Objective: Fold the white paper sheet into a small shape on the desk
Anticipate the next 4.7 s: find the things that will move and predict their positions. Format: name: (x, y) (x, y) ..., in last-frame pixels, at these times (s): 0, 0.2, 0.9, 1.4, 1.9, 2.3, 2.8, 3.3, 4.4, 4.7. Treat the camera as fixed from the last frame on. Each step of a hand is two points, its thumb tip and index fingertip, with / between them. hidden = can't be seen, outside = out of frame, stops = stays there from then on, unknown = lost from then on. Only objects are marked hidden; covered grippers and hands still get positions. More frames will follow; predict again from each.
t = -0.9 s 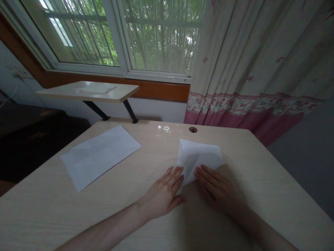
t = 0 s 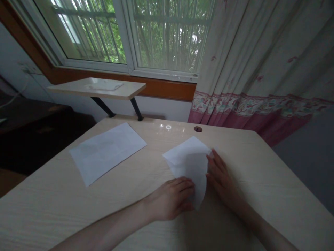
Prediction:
left hand: (193, 207)/(196, 194) (194, 206)/(197, 194) (196, 209)/(196, 190) (192, 199)/(201, 189) (189, 190)/(193, 181) (191, 180)/(197, 176) (187, 182)/(200, 177) (189, 182)/(199, 176) (190, 180)/(195, 178) (191, 180)/(194, 179)
right hand: (208, 173)/(207, 157) (208, 174)/(216, 154) (203, 174)/(199, 159) (202, 174)/(198, 159) (203, 174)/(197, 159) (203, 173)/(198, 158) (212, 176)/(203, 166) (211, 198)/(199, 185) stops

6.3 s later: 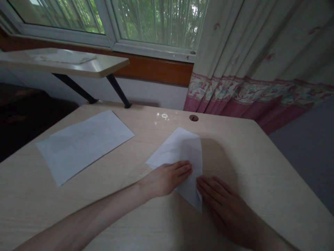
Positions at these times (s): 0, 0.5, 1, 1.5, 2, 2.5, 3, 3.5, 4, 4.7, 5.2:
right hand: (213, 203)/(196, 189) (209, 212)/(198, 192) (217, 224)/(200, 200) (221, 227)/(200, 201) (222, 225)/(203, 203) (222, 226)/(200, 202) (221, 226)/(199, 202) (220, 226)/(199, 203) (215, 231)/(198, 207) (221, 189)/(211, 181) (205, 169)/(209, 173)

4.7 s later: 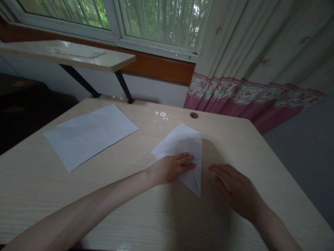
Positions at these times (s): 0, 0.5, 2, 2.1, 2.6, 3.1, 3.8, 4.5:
right hand: (218, 176)/(209, 170) (203, 161)/(207, 164) (204, 185)/(206, 190) (204, 187)/(205, 193) (202, 200)/(209, 205) (204, 161)/(208, 166) (205, 161)/(209, 165) (204, 167)/(206, 171)

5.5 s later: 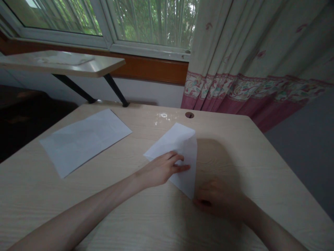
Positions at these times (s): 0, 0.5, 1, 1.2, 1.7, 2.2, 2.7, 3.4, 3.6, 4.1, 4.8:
left hand: (175, 168)/(190, 168) (176, 169)/(189, 168) (170, 170)/(181, 170) (172, 172)/(182, 170) (179, 184)/(188, 181) (176, 215)/(192, 187) (174, 191)/(183, 184) (167, 153)/(171, 149) (167, 148)/(169, 145) (170, 162)/(166, 160) (164, 148)/(158, 158)
right hand: (199, 200)/(203, 208) (204, 171)/(209, 182) (208, 166)/(206, 156) (207, 169)/(200, 160) (200, 166)/(196, 164) (200, 165)/(191, 157) (200, 164)/(191, 155) (196, 173)/(190, 164) (198, 168)/(193, 166) (199, 162)/(196, 161) (201, 162)/(204, 168)

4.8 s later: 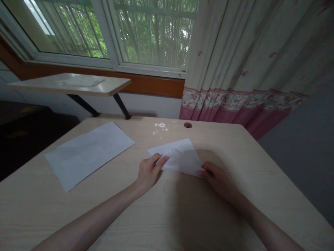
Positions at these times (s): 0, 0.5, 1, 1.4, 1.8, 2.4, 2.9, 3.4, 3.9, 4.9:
folded white paper sheet: (178, 158) (179, 158) (179, 160) (173, 158) (171, 159) (167, 162) (168, 166) stops
left hand: (167, 157)/(161, 168) (165, 155)/(159, 166) (170, 168)/(174, 162) (180, 183)/(187, 174) (181, 185)/(186, 173) (182, 190)/(182, 179) (177, 190)/(181, 180) (176, 195)/(179, 184) (176, 196)/(179, 184) (177, 197)/(178, 180)
right hand: (201, 170)/(205, 176) (202, 167)/(204, 175) (199, 171)/(199, 178) (198, 174)/(200, 181) (200, 173)/(196, 174) (199, 180)/(191, 176) (198, 194)/(187, 187) (201, 201)/(186, 193) (199, 208)/(187, 198) (196, 210)/(185, 199)

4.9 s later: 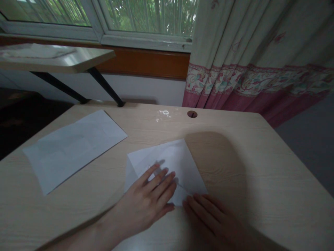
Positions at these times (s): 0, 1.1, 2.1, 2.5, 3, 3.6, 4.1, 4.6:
left hand: (176, 206)/(177, 184) (173, 207)/(178, 190) (171, 204)/(179, 189) (169, 204)/(180, 192) (169, 207)/(178, 195) (169, 208)/(178, 195) (173, 208)/(176, 199) (173, 208)/(175, 203)
right hand: (199, 226)/(185, 208) (194, 224)/(182, 205) (199, 219)/(183, 203) (198, 218)/(182, 203) (212, 213)/(196, 197) (190, 225)/(186, 203) (192, 229)/(188, 206) (223, 207)/(216, 202)

